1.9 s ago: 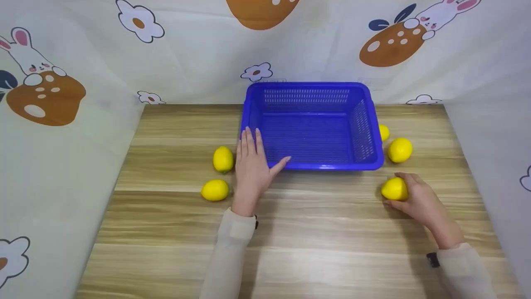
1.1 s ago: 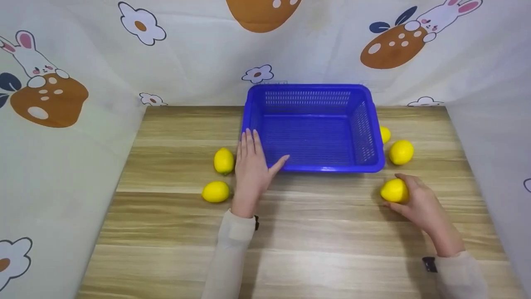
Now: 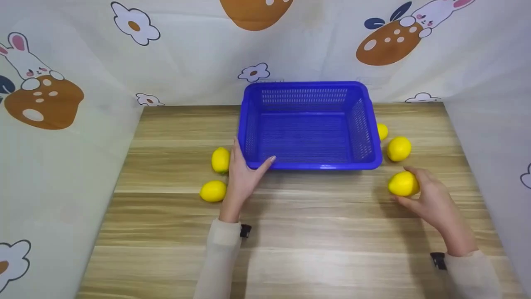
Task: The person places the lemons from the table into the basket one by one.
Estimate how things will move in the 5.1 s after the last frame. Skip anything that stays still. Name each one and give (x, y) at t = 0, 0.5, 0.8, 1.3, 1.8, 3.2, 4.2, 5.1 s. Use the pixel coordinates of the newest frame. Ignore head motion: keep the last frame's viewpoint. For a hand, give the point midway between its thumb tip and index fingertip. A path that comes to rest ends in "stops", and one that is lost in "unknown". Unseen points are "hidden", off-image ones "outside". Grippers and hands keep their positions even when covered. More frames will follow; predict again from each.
yellow lemon: (403, 184) (407, 172) (405, 163) (399, 154) (395, 148) (383, 134) (371, 126) (362, 119)
right hand: (397, 185) (399, 173) (398, 167) (392, 157) (387, 151) (375, 138) (364, 129) (355, 122)

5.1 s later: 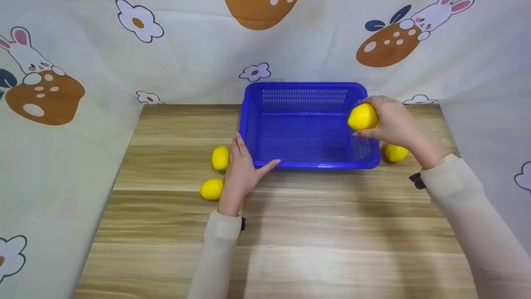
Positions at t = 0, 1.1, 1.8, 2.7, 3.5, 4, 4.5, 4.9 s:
yellow lemon: (363, 117) (352, 106) (344, 111) (308, 132) stops
right hand: (354, 122) (342, 113) (339, 112) (347, 115) (354, 122) (364, 126) (376, 132) (383, 136)

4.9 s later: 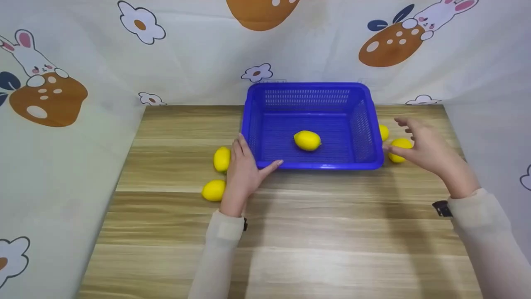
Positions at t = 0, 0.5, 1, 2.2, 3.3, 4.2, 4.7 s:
right hand: (386, 136) (392, 139) (397, 143) (401, 148) (397, 145) stops

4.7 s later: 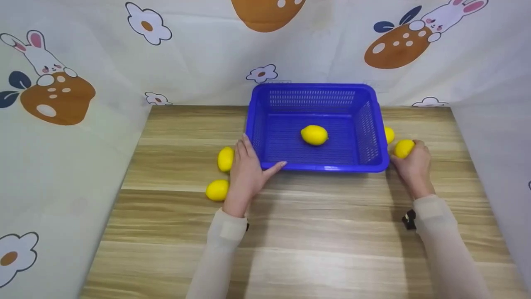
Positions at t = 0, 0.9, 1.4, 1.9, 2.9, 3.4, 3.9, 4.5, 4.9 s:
yellow lemon: (404, 149) (408, 150) (409, 148) (410, 147) (412, 141) (411, 139) (410, 135) (411, 129) (410, 126)
right hand: (400, 150) (402, 152) (404, 151) (405, 149) (405, 142) (405, 140) (403, 137) (401, 133) (399, 129)

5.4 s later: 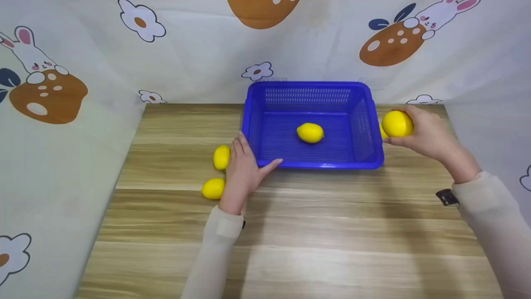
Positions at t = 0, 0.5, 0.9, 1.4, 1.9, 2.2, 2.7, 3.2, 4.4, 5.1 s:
yellow lemon: (397, 124) (391, 119) (387, 116) (382, 110) (375, 107) (370, 106) (362, 105) (360, 108) (328, 117) (328, 117)
right hand: (386, 129) (380, 124) (378, 119) (372, 114) (367, 111) (362, 110) (354, 110) (353, 110) (363, 115) (375, 117)

